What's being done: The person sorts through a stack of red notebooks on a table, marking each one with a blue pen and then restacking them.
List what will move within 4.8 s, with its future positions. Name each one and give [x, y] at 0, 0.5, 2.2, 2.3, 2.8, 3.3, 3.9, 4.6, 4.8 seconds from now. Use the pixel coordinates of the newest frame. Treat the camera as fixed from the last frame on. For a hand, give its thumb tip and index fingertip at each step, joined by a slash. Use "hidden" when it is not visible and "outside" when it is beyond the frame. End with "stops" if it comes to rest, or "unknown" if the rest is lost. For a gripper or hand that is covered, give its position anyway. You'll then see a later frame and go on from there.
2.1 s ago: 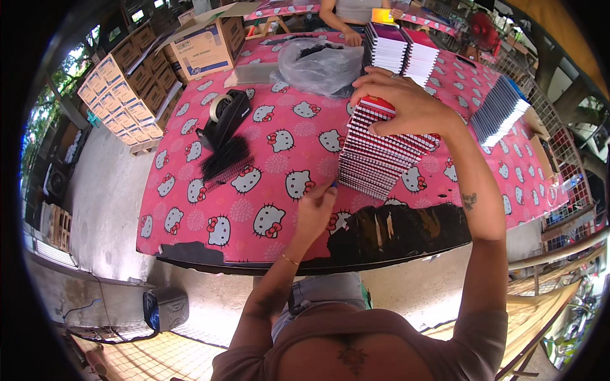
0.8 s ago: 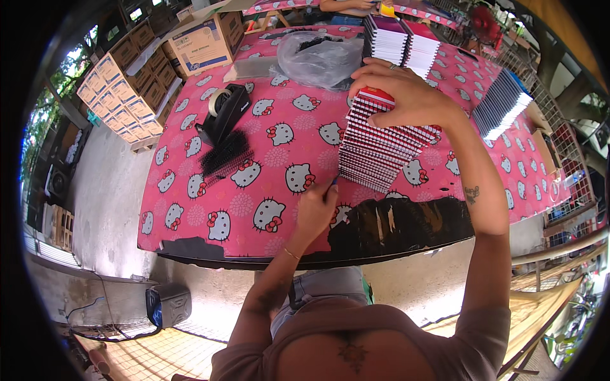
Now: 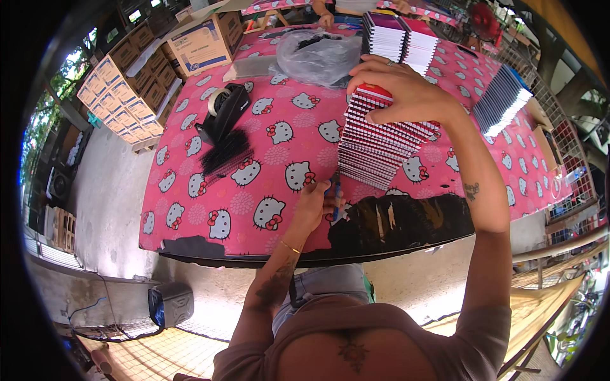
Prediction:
stack of red spiral notebooks: [381, 138] [381, 138] [381, 138] [381, 138] [381, 138] [376, 117] [457, 119] [500, 134] [502, 135]
blue-handled pliers: [336, 196] [335, 196] [334, 195] [331, 195] [274, 166] [269, 174] stops
left hand: [327, 182]/[332, 186] [327, 182]/[332, 188] [329, 182]/[334, 188] [330, 186]/[331, 191] [290, 178]/[287, 164] [368, 168]/[364, 164] [437, 155]/[437, 148] [502, 128]/[484, 107] [493, 124]/[480, 109]
right hand: [374, 117]/[356, 92] [374, 116]/[358, 91] [373, 110]/[357, 86] [372, 112]/[354, 85] [491, 67]/[468, 54] [409, 143]/[401, 145] [466, 153]/[458, 154] [540, 145]/[530, 123] [534, 137]/[525, 120]

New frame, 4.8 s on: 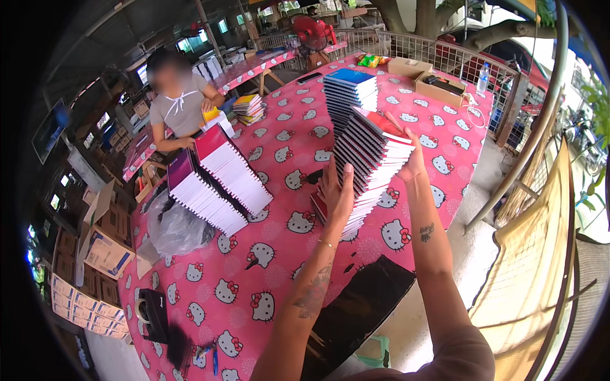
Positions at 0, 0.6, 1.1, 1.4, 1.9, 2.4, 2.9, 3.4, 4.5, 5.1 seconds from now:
stack of red spiral notebooks: [367, 170] [344, 175] [330, 182] [337, 177] [334, 175] [380, 174] [348, 180] [326, 180] [316, 196] [317, 155]
left hand: [348, 168]/[330, 156] [311, 194]/[305, 191] [299, 185]/[292, 178] [290, 146]/[292, 148] [288, 158]/[303, 155] [352, 346]/[353, 322] [339, 319]/[327, 300] [298, 204]/[310, 206] [310, 221]/[317, 215] [321, 182]/[320, 178]
right hand: [407, 127]/[385, 116] [370, 129]/[349, 115] [354, 133]/[334, 116] [363, 125]/[351, 130] [357, 139]/[345, 149] [395, 183]/[390, 170] [369, 172]/[362, 168] [342, 154]/[331, 159] [347, 184]/[335, 195] [341, 139]/[327, 151]

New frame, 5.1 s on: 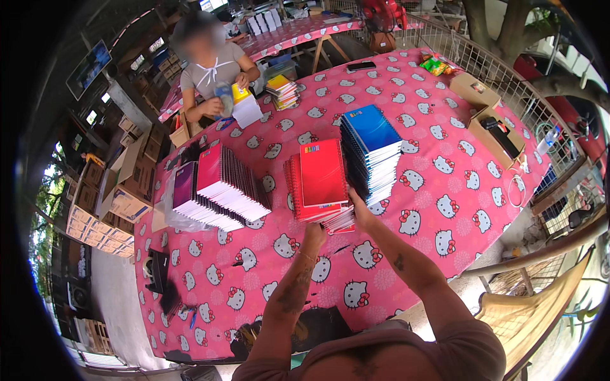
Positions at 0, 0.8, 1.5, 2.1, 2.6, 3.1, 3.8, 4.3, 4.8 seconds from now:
stack of red spiral notebooks: [320, 186] [327, 180] [336, 176] [332, 167] [330, 170] [326, 173] [338, 170] stops
stack of purple spiral notebooks: [197, 198] [197, 198] [197, 198] [197, 198] [197, 198] [197, 198] [197, 198] [197, 198] [211, 192]
stack of pink spiral notebooks: [229, 183] [229, 183] [229, 183] [229, 183] [229, 183] [229, 183] [229, 183] [229, 183] [240, 173]
left hand: [318, 211]/[320, 204] [321, 216]/[321, 205] [322, 192]/[326, 182] [306, 187]/[307, 178] [295, 186]/[307, 178] [316, 193]/[327, 186] [282, 187]/[280, 179] [217, 237]/[219, 235] [217, 212]/[220, 202]
right hand: [345, 183]/[331, 186] [352, 182]/[345, 182] [353, 186]/[361, 166] [331, 197]/[338, 162] [413, 151]/[411, 139] [387, 166]/[374, 168] [424, 110]/[406, 103] [292, 190]/[289, 191] [263, 171]/[253, 179]

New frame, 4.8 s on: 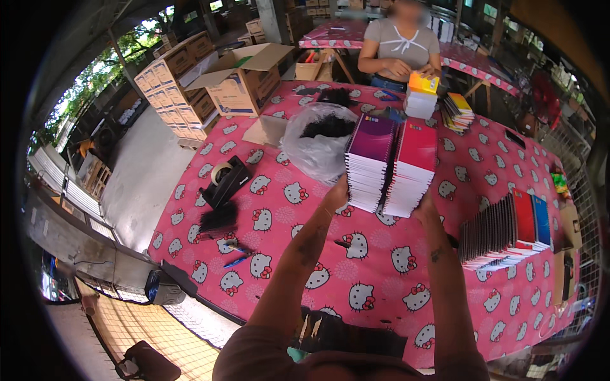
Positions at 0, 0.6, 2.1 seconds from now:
stack of purple spiral notebooks: [370, 160] [340, 189] [315, 203]
stack of pink spiral notebooks: [411, 166] [390, 194] [356, 202]
left hand: [347, 178]/[354, 171] [324, 204]/[336, 203] [248, 254]/[256, 243]
right hand: [419, 175]/[401, 175] [406, 200]/[386, 198] [394, 250]/[392, 239]

